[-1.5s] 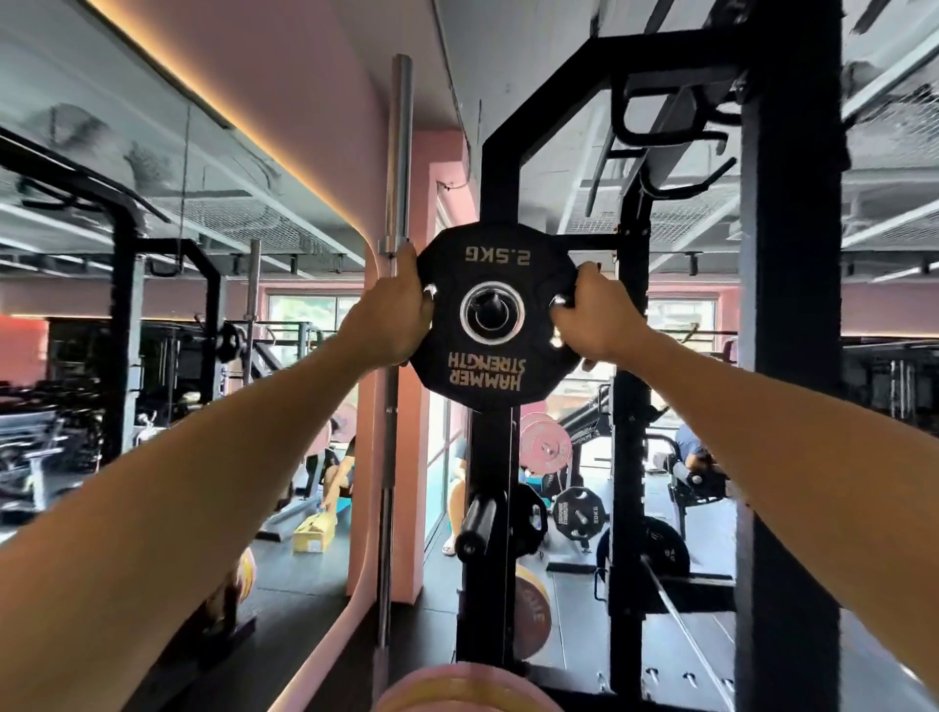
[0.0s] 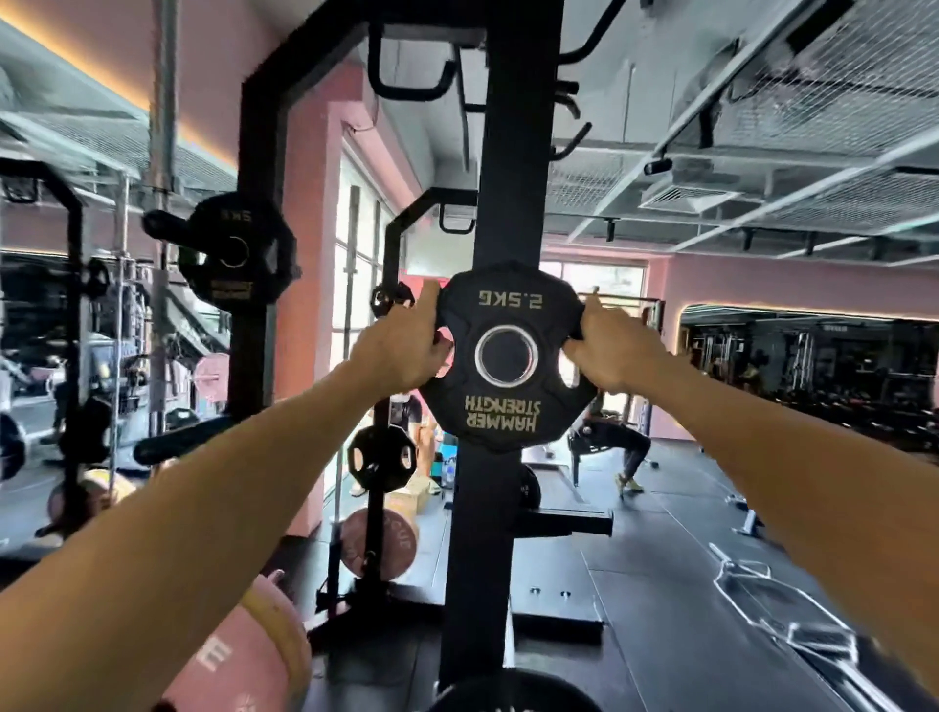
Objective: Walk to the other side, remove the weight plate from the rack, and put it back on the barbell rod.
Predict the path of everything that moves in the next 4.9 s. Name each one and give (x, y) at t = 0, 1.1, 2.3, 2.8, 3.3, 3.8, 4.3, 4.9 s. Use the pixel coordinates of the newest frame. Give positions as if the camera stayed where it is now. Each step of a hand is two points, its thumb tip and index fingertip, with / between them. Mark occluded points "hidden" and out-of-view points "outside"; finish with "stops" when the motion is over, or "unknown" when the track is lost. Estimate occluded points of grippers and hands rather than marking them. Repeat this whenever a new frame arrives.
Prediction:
black 2.5 kg weight plate: (506, 357) outside outside outside outside outside outside outside
left hand: (445, 338)/(439, 306) outside outside outside outside outside outside outside/(493, 702)
right hand: (568, 338)/(587, 322) outside outside outside outside outside outside outside/(587, 706)

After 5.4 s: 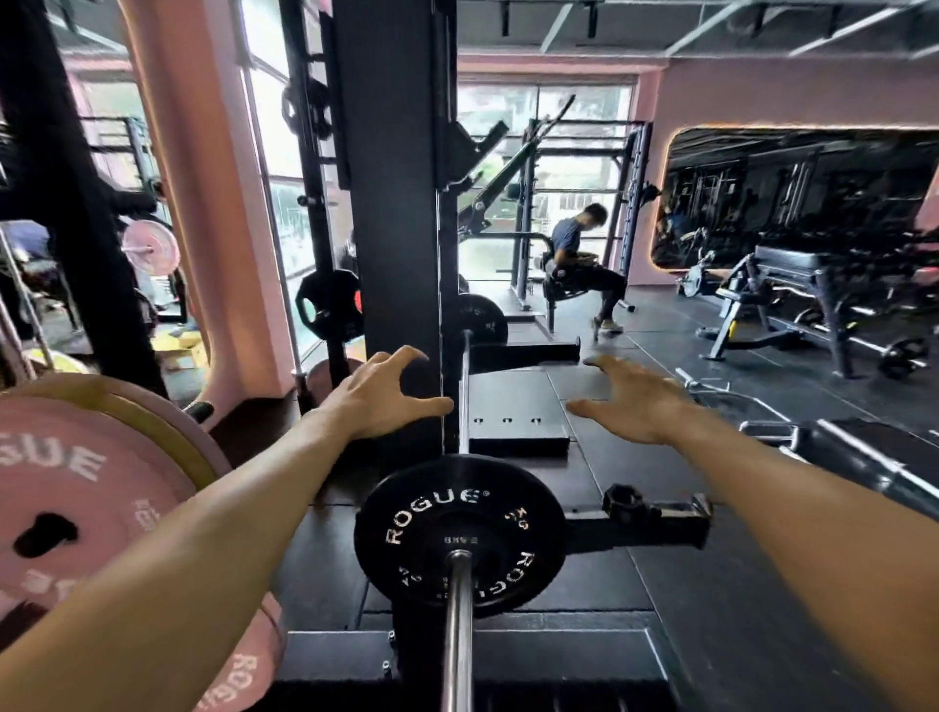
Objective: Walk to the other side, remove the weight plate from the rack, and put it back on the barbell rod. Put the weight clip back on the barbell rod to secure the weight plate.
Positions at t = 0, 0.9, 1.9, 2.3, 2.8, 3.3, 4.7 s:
black barbell weight clip: (625, 504) (625, 504) (633, 503) (622, 515) (607, 566) (514, 662) outside
left hand: (454, 405)/(430, 358) (555, 522)/(536, 483) (618, 525)/(621, 509) (610, 537)/(609, 522) (591, 579)/(592, 567) (485, 654)/(477, 643) outside
right hand: (567, 398)/(586, 356) (633, 526)/(649, 487) (669, 521)/(664, 519) (660, 530)/(653, 528) (636, 571)/(635, 555) (558, 670)/(547, 668) outside

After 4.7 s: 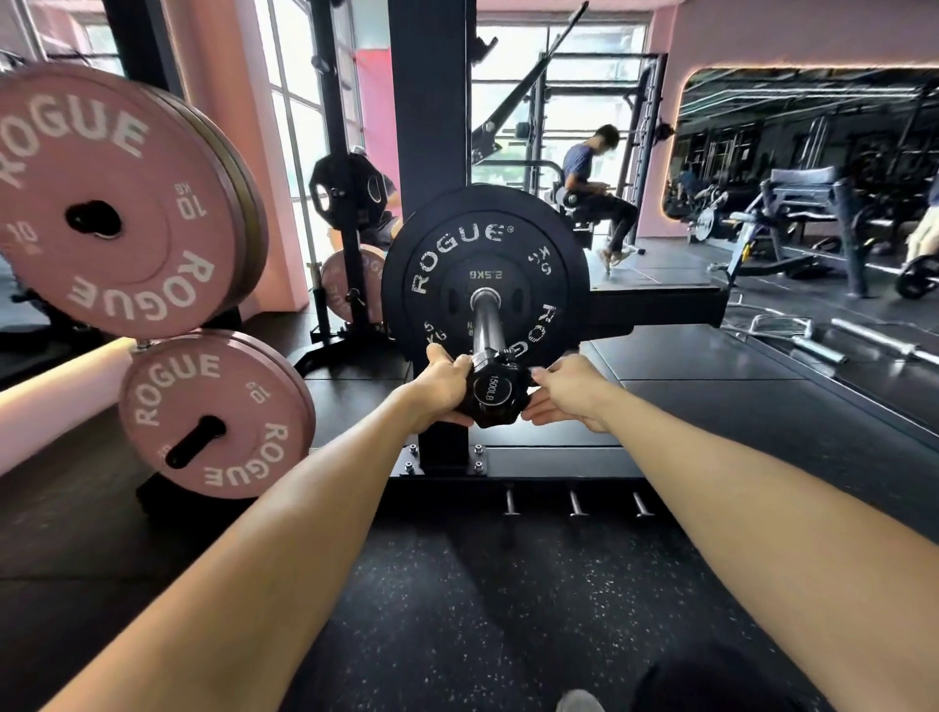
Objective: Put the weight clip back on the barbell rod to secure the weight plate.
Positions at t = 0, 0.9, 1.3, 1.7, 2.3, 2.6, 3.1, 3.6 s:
black barbell weight clip: (494, 389) (488, 323) (487, 307) (486, 299) stops
left hand: (469, 351)/(459, 361) (468, 305)/(457, 320) (469, 294)/(472, 312) (466, 289)/(473, 303) (466, 295)/(475, 300) (466, 295)/(474, 301) (480, 258)/(486, 298) (486, 274)/(492, 298)
right hand: (534, 372)/(533, 389) (518, 322)/(516, 337) (513, 306)/(510, 322) (511, 298)/(508, 312) (490, 271)/(499, 279) (477, 270)/(485, 282) (512, 301)/(509, 316) (505, 314)/(500, 315)

